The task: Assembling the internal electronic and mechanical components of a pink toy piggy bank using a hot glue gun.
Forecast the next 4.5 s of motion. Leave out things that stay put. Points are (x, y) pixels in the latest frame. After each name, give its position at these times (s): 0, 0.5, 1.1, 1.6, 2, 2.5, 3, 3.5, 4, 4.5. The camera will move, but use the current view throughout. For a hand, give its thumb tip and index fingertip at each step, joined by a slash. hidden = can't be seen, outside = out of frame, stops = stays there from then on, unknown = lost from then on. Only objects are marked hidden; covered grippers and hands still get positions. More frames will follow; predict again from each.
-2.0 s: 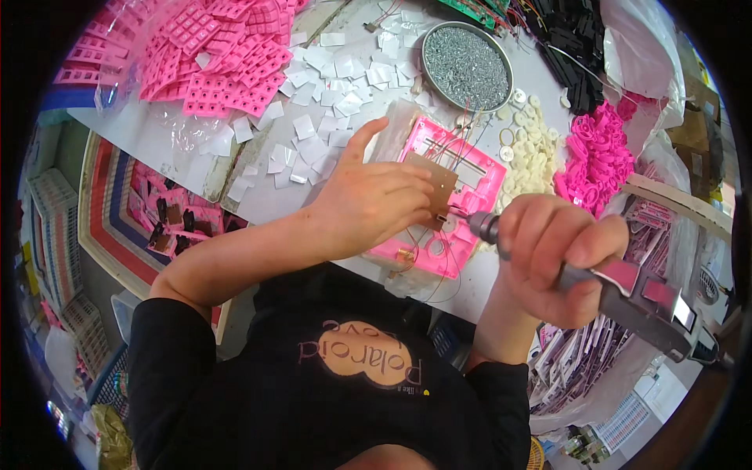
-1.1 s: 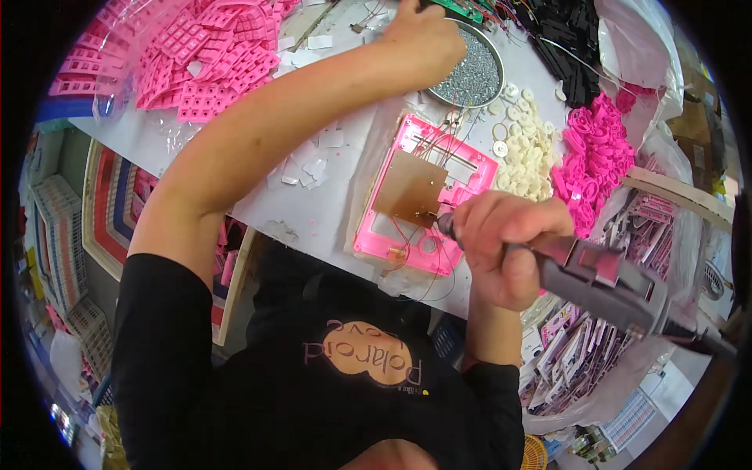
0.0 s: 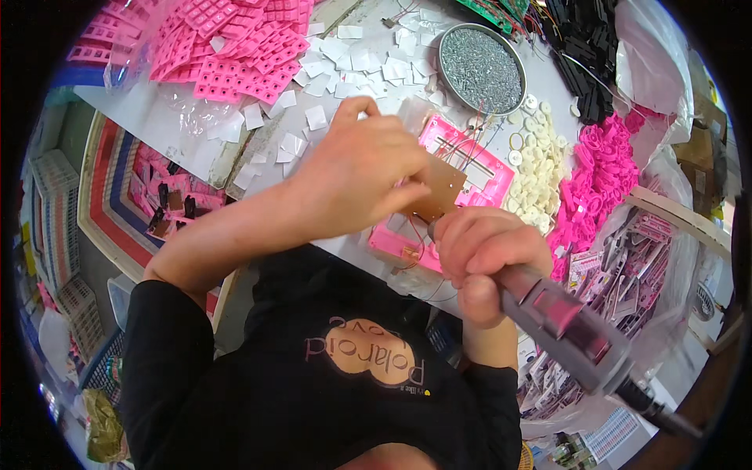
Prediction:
grey electric screwdriver: (552, 320) (582, 325) (577, 229) (612, 191) (657, 145) stops
small brown circuit board with red wires: (411, 253) (411, 253) (411, 253) (411, 253) (411, 253) (414, 239) (416, 226) (417, 230) stops
left hand: (416, 189)/(415, 180) (409, 230)/(414, 223) (385, 235)/(387, 228) (397, 258)/(407, 247) (336, 219)/(331, 207) (394, 255)/(403, 248) (402, 237)/(400, 228) stops
right hand: (460, 289)/(479, 263) (540, 355)/(534, 298) (486, 190)/(502, 171) (522, 176)/(557, 108) (432, 257)/(430, 242) (420, 242)/(420, 229) (422, 234)/(431, 228) (425, 234)/(432, 231) stops

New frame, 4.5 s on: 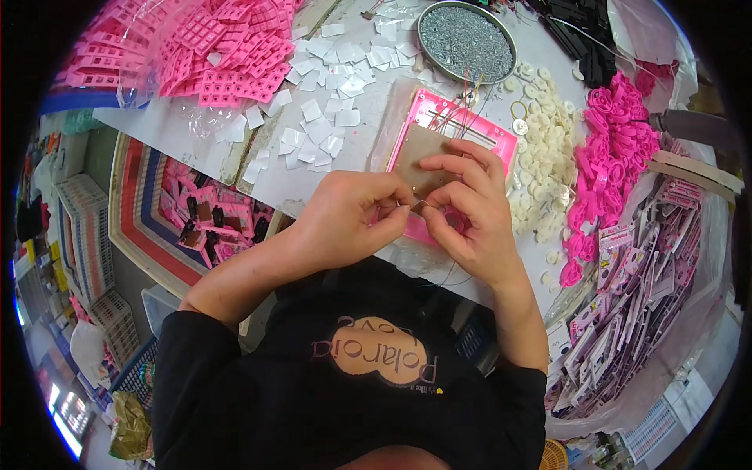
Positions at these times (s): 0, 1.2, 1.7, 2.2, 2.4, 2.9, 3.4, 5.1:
small brown circuit board with red wires: (417, 207) (417, 211) (423, 218) (424, 218) (413, 211) (408, 211) (403, 212) (400, 200)
left hand: (402, 217)/(402, 207) (401, 221)/(399, 220) (413, 226)/(408, 225) (411, 223)/(410, 217) (406, 207)/(404, 203) (423, 210)/(411, 205) (400, 196)/(407, 186) (388, 184)/(381, 174)
right hand: (429, 210)/(438, 207) (428, 214)/(435, 208) (423, 234)/(429, 218) (429, 228)/(433, 218) (421, 231)/(424, 222) (413, 229)/(420, 217) (414, 225)/(418, 213) (423, 240)/(418, 222)

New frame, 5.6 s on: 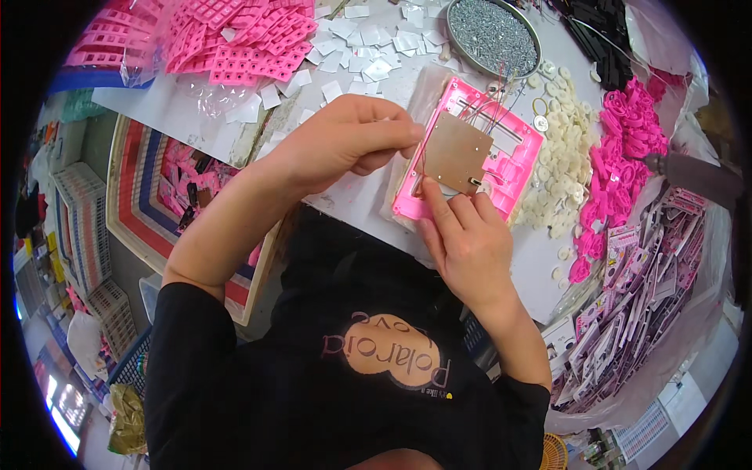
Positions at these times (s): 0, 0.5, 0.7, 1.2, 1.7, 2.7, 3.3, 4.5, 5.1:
small brown circuit board with red wires: (421, 188) (426, 190) (424, 190) (465, 219) (428, 189) stops
bunch of thin colored wires: (485, 107) (485, 107) (485, 107) (485, 107) (485, 107) (485, 107) (485, 107) (493, 123) (500, 117)
left hand: (414, 130)/(400, 156) (409, 142)/(407, 170) (426, 157)/(426, 178) (448, 226)/(445, 216) (398, 209)/(412, 200) (435, 238)/(448, 232) (438, 241)/(470, 237) (476, 110)/(477, 88) (478, 114)/(485, 107)
right hand: (428, 221)/(427, 185) (438, 235)/(433, 203) (435, 224)/(431, 188) (475, 225)/(481, 205) (486, 235)/(490, 223) (485, 250)/(490, 244) (479, 244)/(491, 239) (501, 128)/(500, 132) (508, 137)/(515, 128)

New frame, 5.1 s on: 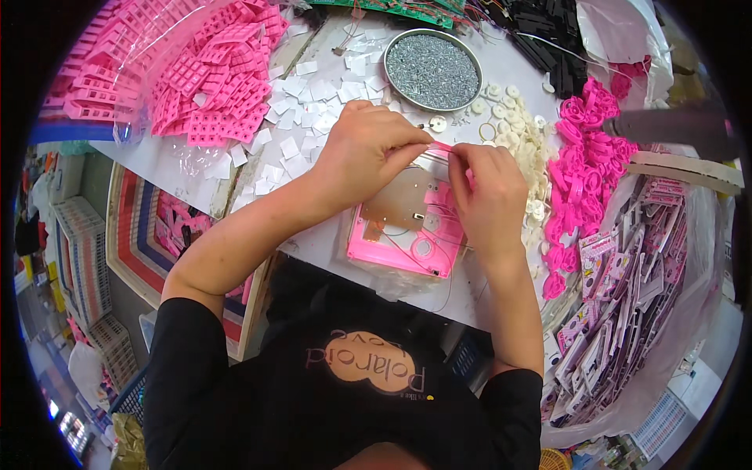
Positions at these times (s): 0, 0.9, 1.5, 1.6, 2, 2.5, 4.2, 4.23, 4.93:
bunch of thin colored wires: (437, 150) (446, 169) (451, 180) (452, 179) hidden hidden (416, 181) (414, 182) (413, 170)
left hand: (416, 152)/(423, 143) (416, 185)/(418, 175) (434, 176)/(430, 164) (434, 175)/(430, 165) (423, 168)/(423, 165) (442, 137)/(444, 124) (404, 183)/(408, 179) (403, 183)/(406, 179) (396, 176)/(400, 168)
right hand: (449, 168)/(455, 159) (437, 213)/(441, 210) (446, 188)/(451, 182) (446, 187)/(450, 180) (450, 219)/(440, 195) (439, 221)/(437, 188) (556, 117)/(558, 101) (557, 105)/(558, 90) (454, 233)/(453, 190)

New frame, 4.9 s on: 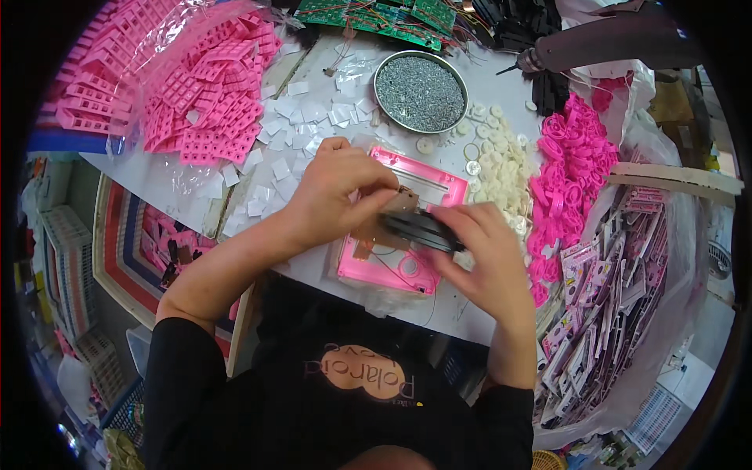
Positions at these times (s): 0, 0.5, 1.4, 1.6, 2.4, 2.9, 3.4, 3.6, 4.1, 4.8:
grey electric screwdriver: (611, 43) (611, 43) (611, 43) (611, 43) (611, 43) (604, 170) (591, 282) (580, 295) (565, 275) (543, 280)
black plastic feeder mechanism: (421, 229) (406, 218) (394, 229) (394, 227) (397, 223) (419, 223) (419, 223) (419, 223) (404, 222) (397, 225)
bunch of thin colored wires: (401, 190) hidden hidden hidden hidden (364, 180) stops
left hand: (386, 198)/(391, 191) (391, 199)/(391, 192) (390, 208)/(390, 199) (394, 206)/(392, 199) (391, 193)/(386, 182) (432, 101)/(418, 94) (410, 224)/(412, 218) (399, 236)/(403, 229) (381, 248)/(390, 208) (383, 249)/(391, 212)
right hand: (442, 252)/(440, 212) (422, 238)/(420, 195) (421, 246)/(407, 212) (421, 241)/(406, 212) (474, 257)/(471, 224) (568, 161)/(559, 108) (569, 286)/(578, 224) (538, 335)/(548, 260) (495, 283)/(502, 223) (445, 280)/(459, 224)

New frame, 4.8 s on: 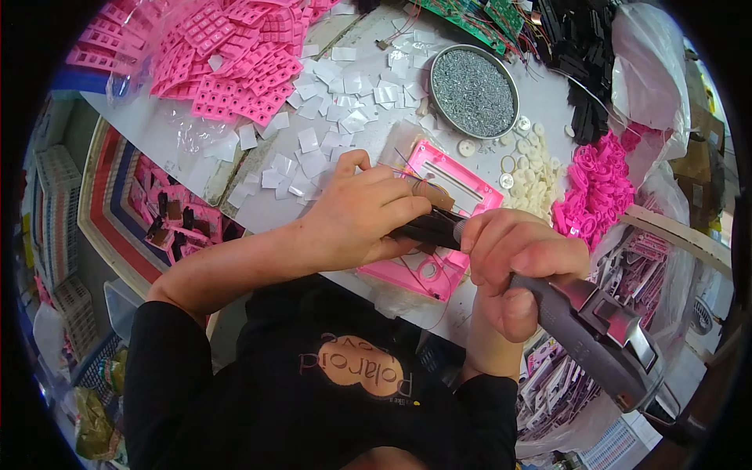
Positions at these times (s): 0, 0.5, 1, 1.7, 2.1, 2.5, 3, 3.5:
grey electric screwdriver: (570, 317) (559, 333) (670, 177) (670, 177) (670, 177) (671, 212) (633, 323) (629, 243)
black plastic feeder mechanism: (430, 228) (425, 228) (457, 211) (462, 185) (471, 187) (471, 187) (471, 187) (475, 192)
left hand: (404, 246)/(424, 212) (402, 247)/(423, 217) (416, 238)/(426, 179) (413, 227)/(437, 175) (456, 96)/(452, 87) (485, 109)/(470, 107) (457, 219)/(464, 215) (444, 198)/(461, 178)
right hand: (508, 317)/(527, 261) (453, 298)/(474, 268) (466, 239)/(479, 206) (465, 209)/(476, 183) (531, 188)/(524, 175) (679, 232)/(682, 140) (613, 330)/(630, 268) (593, 210)/(597, 190)

